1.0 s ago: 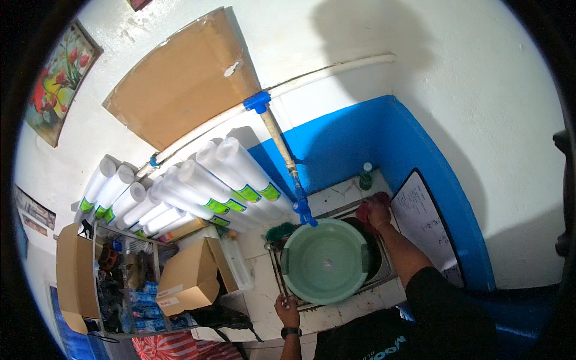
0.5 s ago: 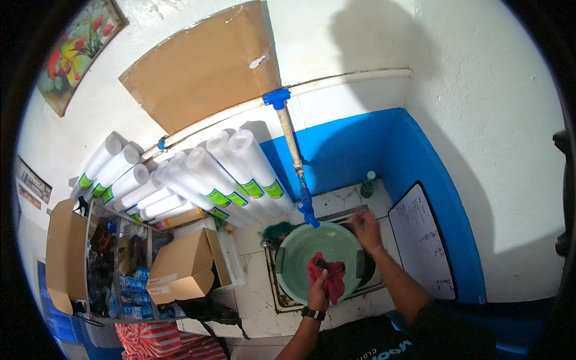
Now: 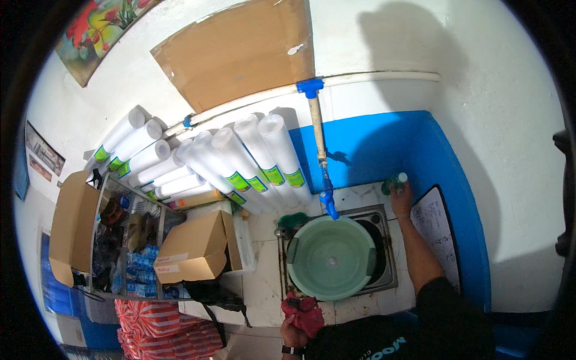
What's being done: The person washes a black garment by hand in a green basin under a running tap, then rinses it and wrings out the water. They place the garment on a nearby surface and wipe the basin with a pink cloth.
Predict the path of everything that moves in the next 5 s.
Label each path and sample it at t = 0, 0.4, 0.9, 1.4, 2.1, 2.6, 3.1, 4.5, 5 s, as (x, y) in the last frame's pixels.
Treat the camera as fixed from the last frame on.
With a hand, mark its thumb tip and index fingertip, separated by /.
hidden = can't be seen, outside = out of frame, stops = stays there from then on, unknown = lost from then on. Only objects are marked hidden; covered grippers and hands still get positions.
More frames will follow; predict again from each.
pink cloth: (304, 314) (368, 220) (375, 197) (342, 202) (295, 281) (333, 203) (366, 220) (365, 243) (317, 273)
green bottle with white cap: (393, 184) (403, 259) (395, 289) (392, 288) (366, 294) (374, 302) (397, 299) (394, 294) (398, 297)
left hand: (296, 314)/(300, 299) (375, 237)/(374, 216) (378, 210)/(383, 196) (344, 207)/(337, 197) (295, 284)/(287, 272) (333, 216)/(330, 205) (358, 223)/(357, 216) (360, 243)/(359, 232) (308, 273)/(310, 265)
right hand: (391, 187)/(402, 179) (404, 261)/(410, 254) (390, 292)/(402, 277) (387, 293)/(397, 275) (366, 296)/(371, 284) (373, 307)/(379, 294) (397, 301)/(407, 284) (394, 296)/(401, 286) (397, 299)/(403, 289)

